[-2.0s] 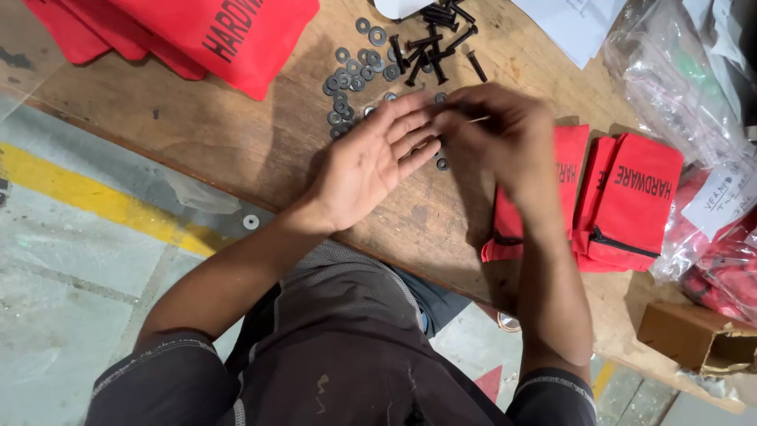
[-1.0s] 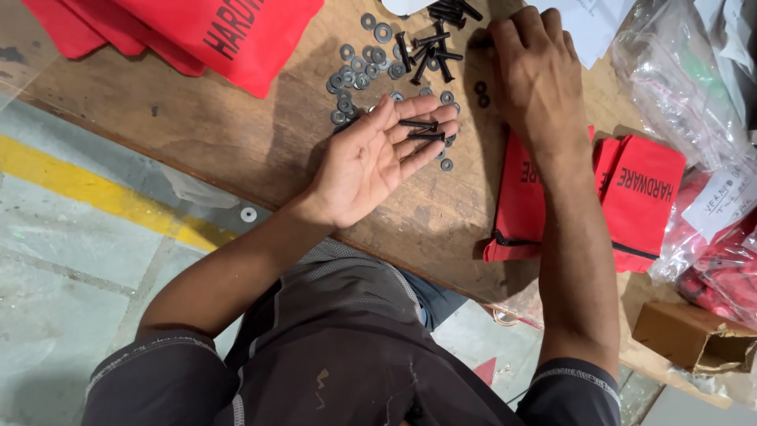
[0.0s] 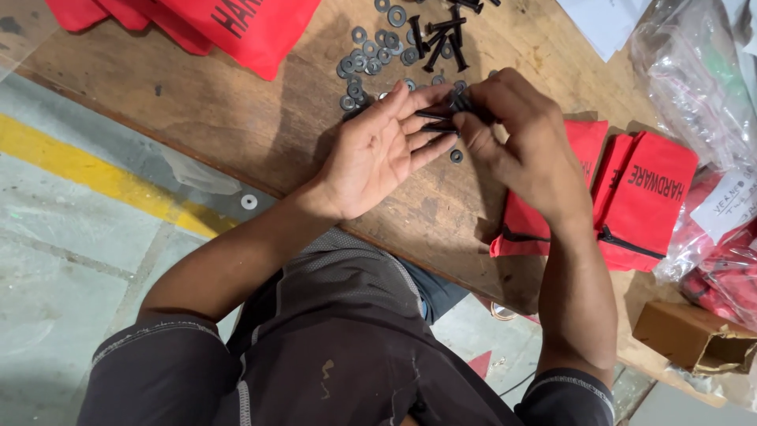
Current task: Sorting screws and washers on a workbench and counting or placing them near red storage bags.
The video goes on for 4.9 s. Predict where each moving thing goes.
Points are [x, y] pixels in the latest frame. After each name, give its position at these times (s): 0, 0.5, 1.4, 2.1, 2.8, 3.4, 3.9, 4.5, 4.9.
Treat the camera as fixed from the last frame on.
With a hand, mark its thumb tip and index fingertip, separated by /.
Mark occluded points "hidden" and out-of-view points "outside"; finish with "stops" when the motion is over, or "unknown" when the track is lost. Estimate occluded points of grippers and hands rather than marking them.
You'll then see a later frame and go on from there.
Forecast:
bunch of black screws: [438, 121] [411, 136] [414, 132] [413, 129] [404, 128] [402, 128] [413, 128] [421, 127] [421, 126]
bunch of black screws: [455, 14] [455, 14] [455, 14] [455, 14] [455, 28] [499, 28] [572, 64] [592, 95] [597, 103]
left hand: [396, 82]/[454, 91] [372, 73]/[453, 97] [369, 74]/[451, 86] [358, 76]/[440, 84] [346, 79]/[427, 82] [344, 79]/[424, 83] [354, 75]/[435, 83] [367, 73]/[446, 82] [365, 72]/[446, 81]
right hand: [460, 123]/[466, 100] [411, 163]/[419, 128] [459, 131]/[458, 109] [474, 84]/[479, 57] [467, 47]/[469, 24] [509, 50]/[500, 50] [555, 80]/[557, 73] [569, 99]/[557, 49] [560, 45]/[538, 57]

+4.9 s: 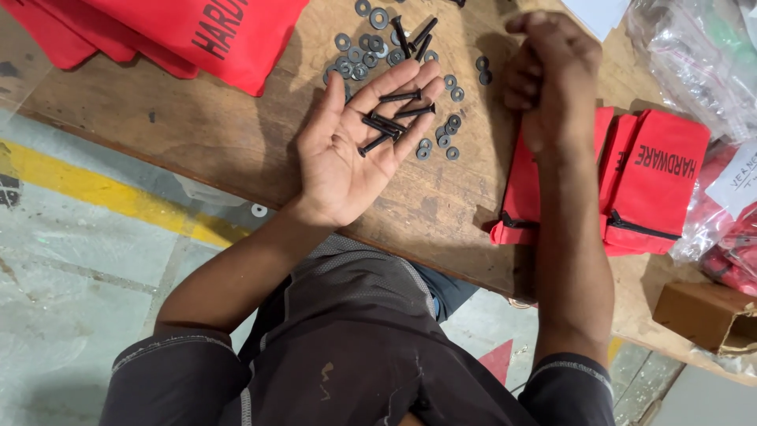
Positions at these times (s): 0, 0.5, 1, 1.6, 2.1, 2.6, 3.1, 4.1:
bunch of black screws: [392, 121] [389, 127] [397, 126] [403, 125] [403, 126] [406, 128] [407, 131] [403, 133]
bunch of black screws: [539, 77] [543, 83] [547, 90] [549, 101] [546, 105] [548, 106] [542, 108] [540, 112]
left hand: [328, 74]/[411, 72] [328, 82]/[409, 81] [335, 82]/[416, 79] [342, 79]/[422, 78] [342, 81]/[424, 81] [345, 82]/[425, 81] [346, 82]/[427, 86] [349, 88]/[424, 87]
right hand: [539, 17]/[518, 33] [550, 13]/[544, 41] [632, 71]/[559, 30] [645, 89]/[565, 29] [648, 92]/[558, 31] [568, 130]/[555, 40] [553, 122]/[549, 40] [573, 113]/[548, 51]

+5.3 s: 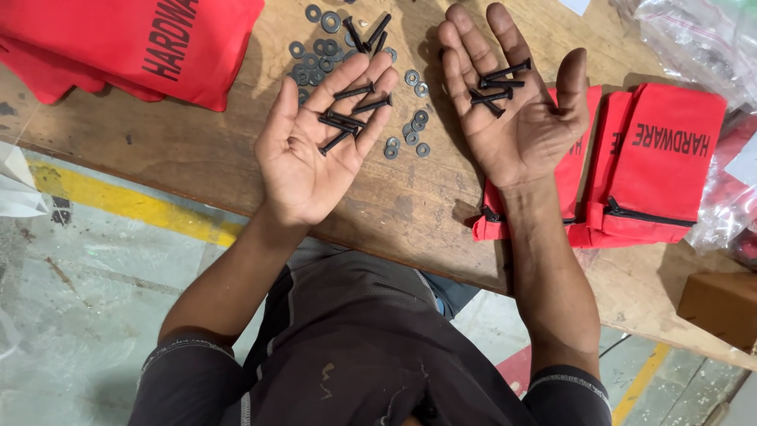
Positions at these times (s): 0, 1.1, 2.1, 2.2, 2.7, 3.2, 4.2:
bunch of black screws: [350, 117] [352, 122] [427, 174] [433, 176] [442, 182] [441, 183] hidden
bunch of black screws: [498, 88] [502, 91] [544, 153] [545, 156] [537, 162] [537, 164] hidden
left hand: [283, 80]/[363, 65] [289, 81]/[367, 72] [384, 127]/[459, 125] [392, 127]/[466, 128] [403, 133]/[471, 139] [405, 133]/[471, 141] [552, 228]/[563, 229]
right hand: [586, 50]/[496, 25] [597, 53]/[502, 16] [631, 143]/[569, 78] [627, 149]/[569, 83] [613, 156]/[561, 92] [614, 159]/[562, 97] [527, 215]/[514, 182]

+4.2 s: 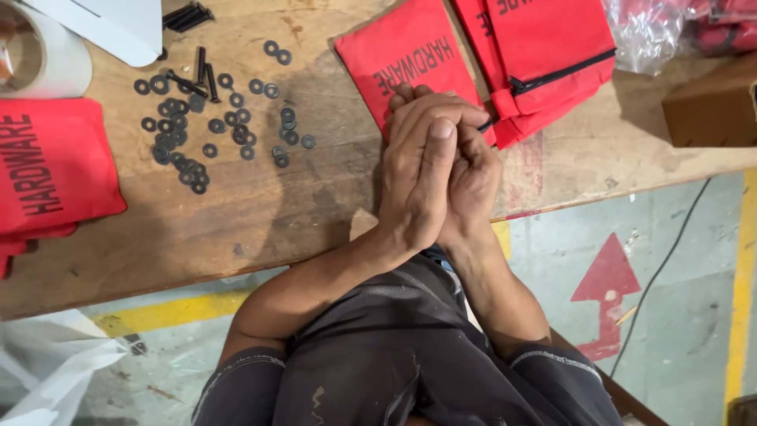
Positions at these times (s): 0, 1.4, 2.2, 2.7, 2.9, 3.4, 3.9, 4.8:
bunch of black screws: hidden [515, 128] [501, 87] [489, 51] [489, 51] hidden hidden hidden
bunch of black screws: hidden [514, 130] [500, 90] [488, 54] [488, 54] hidden hidden hidden
red HARDWARE zip pouch: [408, 69] [484, 49] [485, 21] [474, 30] [470, 42] [458, 56] [452, 67] [418, 87]
left hand: [443, 128]/[473, 117] [518, 109]/[528, 92] [517, 55]/[529, 31] [470, 36]/[481, 10] [462, 35]/[465, 16] [458, 65]/[472, 39] [451, 74]/[465, 52] [381, 139]/[391, 122]
right hand: [454, 123]/[425, 99] [572, 101]/[536, 104] [660, 10]/outside [616, 46]/[494, 23] [586, 112]/[547, 70] [486, 136]/[541, 87] [472, 150]/[540, 95] [458, 164]/[464, 140]

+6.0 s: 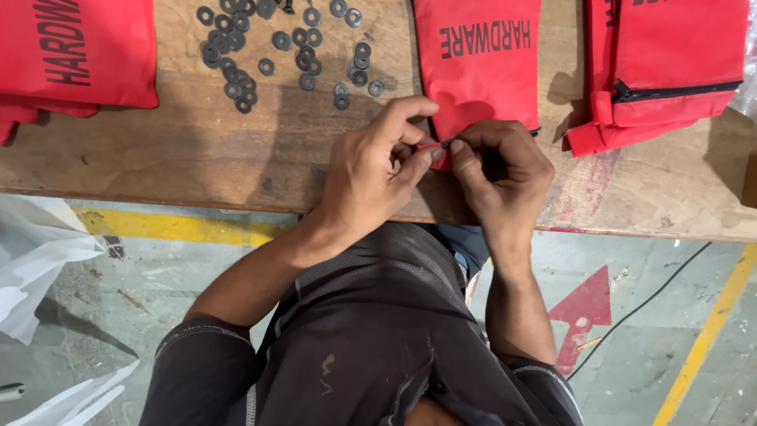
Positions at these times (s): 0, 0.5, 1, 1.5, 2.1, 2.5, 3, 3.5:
red HARDWARE zip pouch: [479, 65] [475, 69] [478, 71] [472, 75] [627, 30] outside [155, 28] [135, 41]
left hand: [434, 147]/[430, 105] [417, 152]/[414, 110] [417, 163]/[430, 135] [407, 160]/[420, 128] [505, 138]/[505, 71] [311, 95]/[320, 116] [113, 82]/[34, 107] [233, 94]/[223, 89]
right hand: [459, 145]/[467, 141] [441, 153]/[460, 125] [441, 158]/[453, 143] [548, 136]/[552, 147] [587, 99]/[619, 82] [367, 267]/[372, 170] [404, 162]/[405, 135] [405, 137]/[401, 120]

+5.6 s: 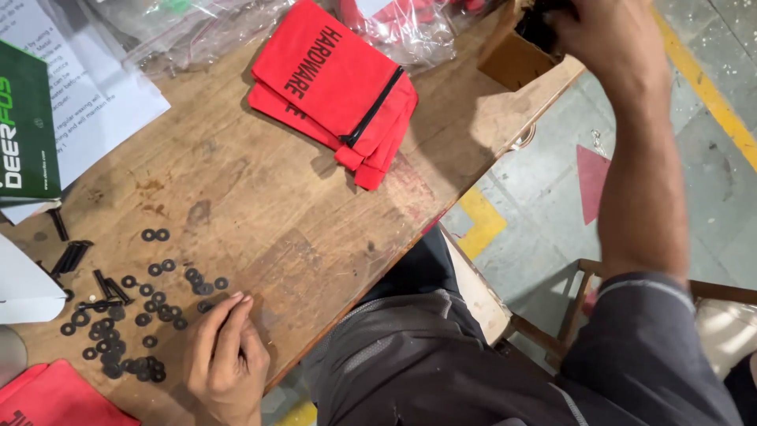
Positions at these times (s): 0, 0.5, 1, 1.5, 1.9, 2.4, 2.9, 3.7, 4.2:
red HARDWARE zip pouch: [335, 77] [335, 77] [335, 77] [307, 92] [307, 98] [297, 104] [278, 99] [258, 114] [226, 143]
black hex key: hidden hidden hidden [540, 26] [378, 123] hidden hidden hidden hidden
left hand: [240, 310]/[246, 299] [256, 297]/[256, 287] [316, 198]/[310, 181] [341, 137]/[330, 127] [329, 131]/[318, 130] [316, 130]/[310, 129] [274, 113]/[275, 118] [231, 136]/[236, 133] [243, 180]/[247, 182]

